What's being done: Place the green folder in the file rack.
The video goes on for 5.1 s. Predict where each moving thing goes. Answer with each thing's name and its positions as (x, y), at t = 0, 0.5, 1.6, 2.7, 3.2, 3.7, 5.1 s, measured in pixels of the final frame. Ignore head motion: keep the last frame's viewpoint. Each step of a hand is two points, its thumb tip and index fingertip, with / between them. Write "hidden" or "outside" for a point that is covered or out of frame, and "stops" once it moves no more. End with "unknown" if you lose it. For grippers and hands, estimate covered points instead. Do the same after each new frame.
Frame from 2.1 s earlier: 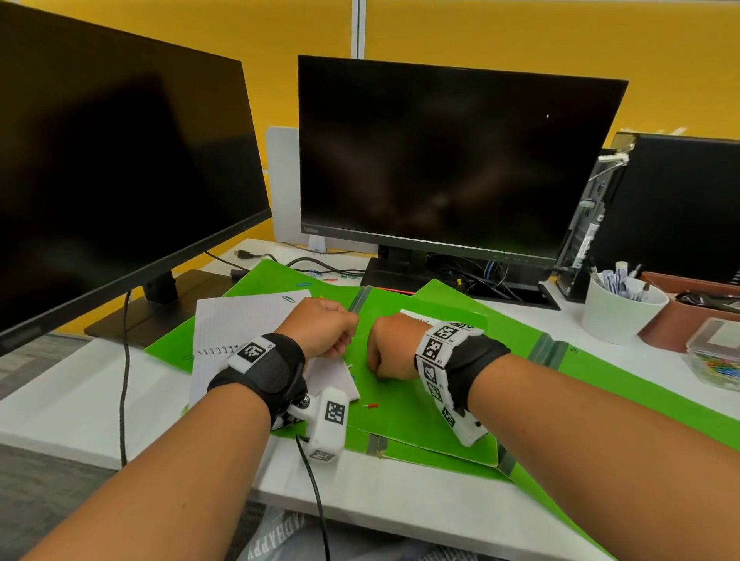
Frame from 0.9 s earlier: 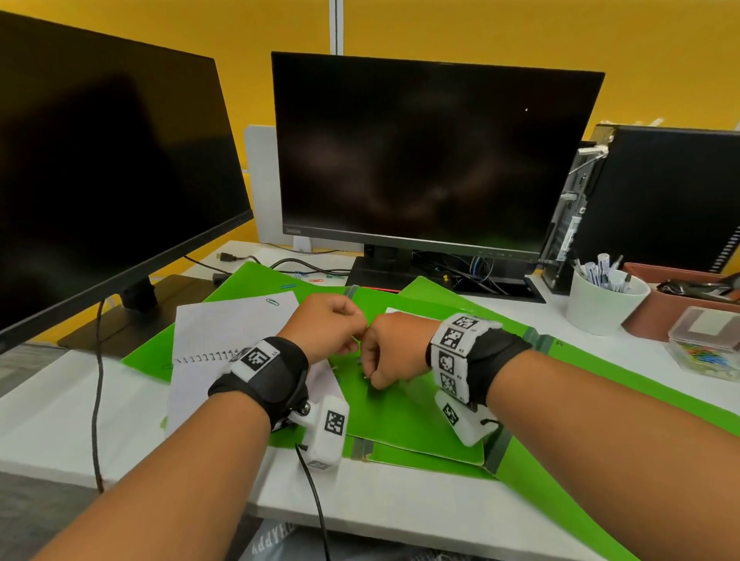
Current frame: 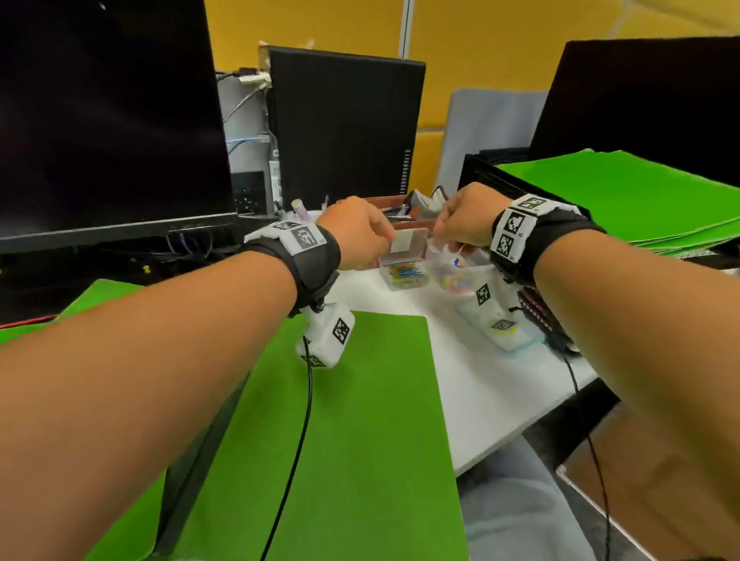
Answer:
pink spiral notebook: outside outside outside outside outside outside (207, 321)
left hand: (381, 242)/(395, 242) (436, 248)/(438, 247) (170, 251)/(185, 259) outside outside outside (119, 304)/(119, 290)
right hand: (444, 239)/(446, 243) (461, 240)/(469, 236) (238, 258)/(252, 269) outside unknown

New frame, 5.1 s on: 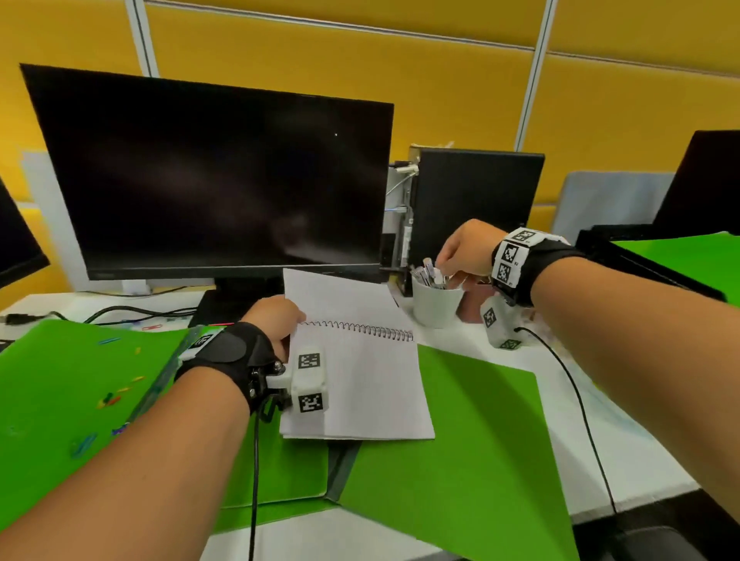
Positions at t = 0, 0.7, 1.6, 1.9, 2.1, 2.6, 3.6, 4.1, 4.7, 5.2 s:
pink spiral notebook: (356, 341) (396, 402) (370, 364) (368, 372) (365, 365) (364, 340) (356, 358) (361, 312) (414, 320) (593, 358)
left hand: (304, 319)/(300, 310) (426, 292)/(422, 289) (331, 323)/(318, 321) (328, 336)/(317, 330) (324, 331)/(330, 317) (304, 311)/(320, 295) (316, 330)/(321, 331) (322, 342)/(335, 312) (374, 342)/(385, 338) (562, 379)/(579, 357)
right hand: (442, 273)/(442, 274) (530, 294)/(529, 292) (408, 354)/(422, 350) (412, 353)/(421, 325) (409, 347)/(414, 322) (425, 351)/(407, 336) (395, 308)/(388, 284) (403, 326)/(385, 314) (459, 346)/(444, 326) (668, 391)/(639, 366)

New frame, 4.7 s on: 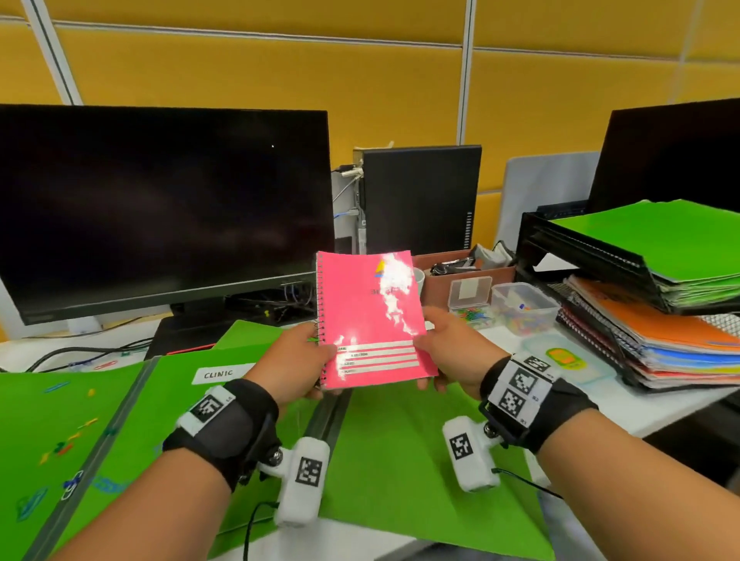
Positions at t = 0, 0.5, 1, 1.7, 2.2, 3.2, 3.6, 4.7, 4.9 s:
pink spiral notebook: (372, 319) (546, 332) (653, 319) (677, 324) (664, 324) hidden hidden hidden hidden
grey pen: hidden hidden hidden hidden hidden hidden (178, 437) (369, 252) (406, 248)
left hand: (334, 347)/(345, 341) (511, 356)/(525, 333) (619, 335)/(610, 327) (643, 326)/(636, 323) (640, 312)/(619, 313) (283, 321)/(288, 328) (143, 400)/(146, 403) (341, 281)/(342, 279) (378, 271)/(355, 255)
right hand: (417, 338)/(401, 322) (606, 353)/(580, 333) (738, 336)/(729, 321) outside/(736, 334) (722, 343)/(714, 331) (325, 366)/(324, 370) (209, 419)/(186, 414) (379, 242)/(378, 246) (416, 236)/(417, 239)

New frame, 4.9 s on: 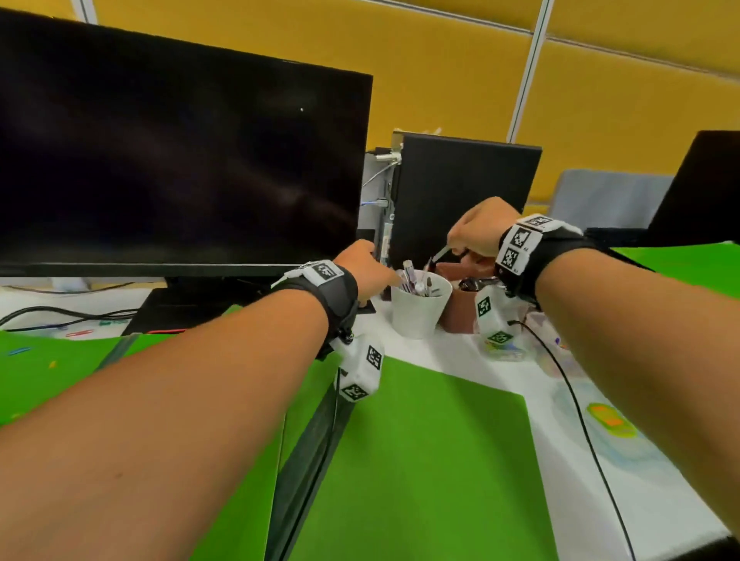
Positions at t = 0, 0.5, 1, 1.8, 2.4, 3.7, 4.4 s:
grey pen: (439, 254) (427, 265) hidden hidden hidden hidden hidden
left hand: (403, 277)/(378, 253) (424, 291)/(386, 265) (212, 336)/(220, 318) outside outside outside outside
right hand: (453, 243)/(453, 246) (436, 259)/(438, 263) (254, 301)/(251, 312) (29, 419)/(45, 401) (7, 441)/(25, 425) (61, 424)/(66, 421) (42, 449)/(41, 447)

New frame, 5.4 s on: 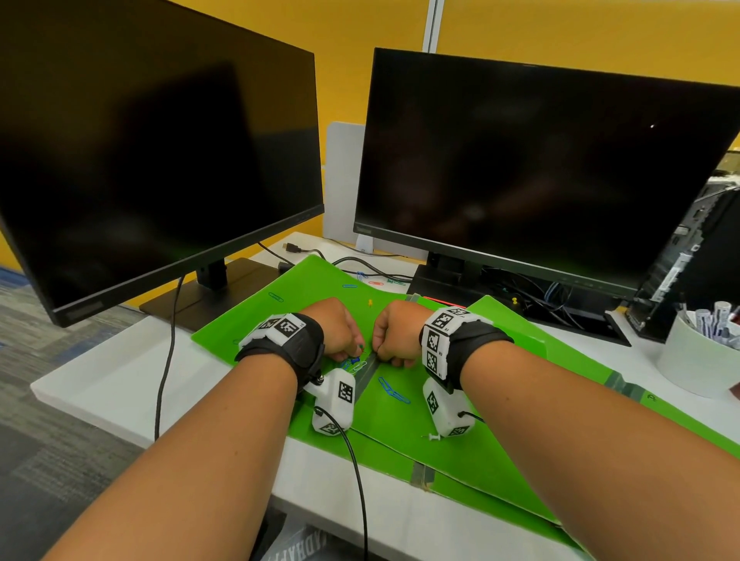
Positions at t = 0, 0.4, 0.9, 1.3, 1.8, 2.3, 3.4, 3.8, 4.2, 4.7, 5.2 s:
blue push pins: (355, 361) (357, 342) (433, 299) (654, 343) hidden hidden hidden hidden hidden hidden hidden
bunch of light blue paper clips: (393, 391) (393, 391) (393, 391) (393, 391) (393, 391) (393, 391) (393, 391) (393, 391) (394, 392) (391, 390) (434, 359)
left hand: (359, 353)/(358, 348) (354, 345)/(354, 345) (419, 306)/(424, 310) (603, 338)/(610, 347) outside outside (598, 348)/(599, 342) (435, 350)/(428, 348) (392, 399)/(395, 380) (390, 382)/(386, 391) (422, 352)/(432, 364)
right hand: (384, 353)/(381, 353) (389, 352)/(387, 351) (450, 329)/(447, 328) (614, 354)/(612, 348) outside outside (610, 373)/(619, 380) (447, 409)/(449, 397) (422, 436)/(420, 426) (436, 423)/(433, 419) (470, 397)/(464, 395)

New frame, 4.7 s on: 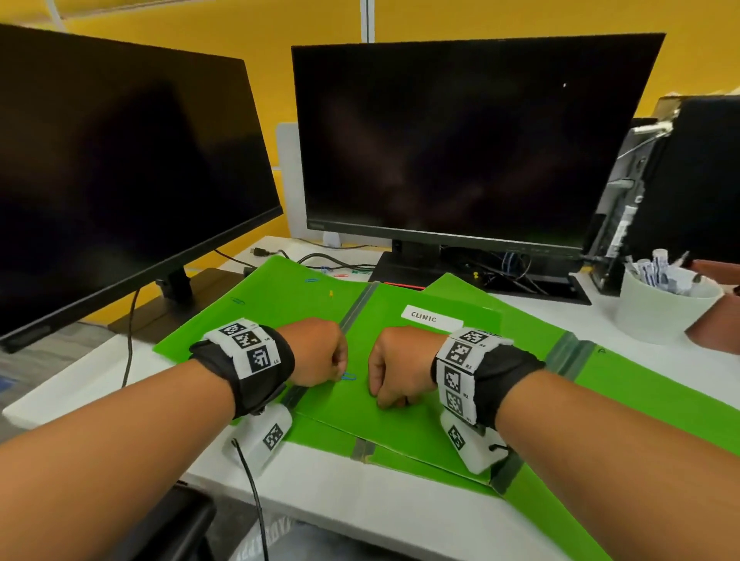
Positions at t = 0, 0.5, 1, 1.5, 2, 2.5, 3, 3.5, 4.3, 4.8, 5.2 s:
bunch of light blue paper clips: (346, 376) (383, 341) (600, 328) outside outside hidden hidden hidden hidden hidden hidden
left hand: (341, 368)/(338, 377) (367, 335)/(375, 345) (578, 324)/(594, 315) outside outside (574, 315)/(567, 325) (324, 296)/(302, 302) (298, 361)/(286, 352) (225, 310)/(244, 283) (235, 313)/(223, 309) (238, 309)/(226, 314)
right hand: (383, 400)/(380, 397) (414, 372)/(409, 372) (636, 334)/(625, 333) outside outside (620, 316)/(616, 324) (374, 313)/(375, 312) (320, 328)/(305, 316) (311, 353)/(319, 350) (310, 354)/(300, 348) (294, 375)/(301, 366)

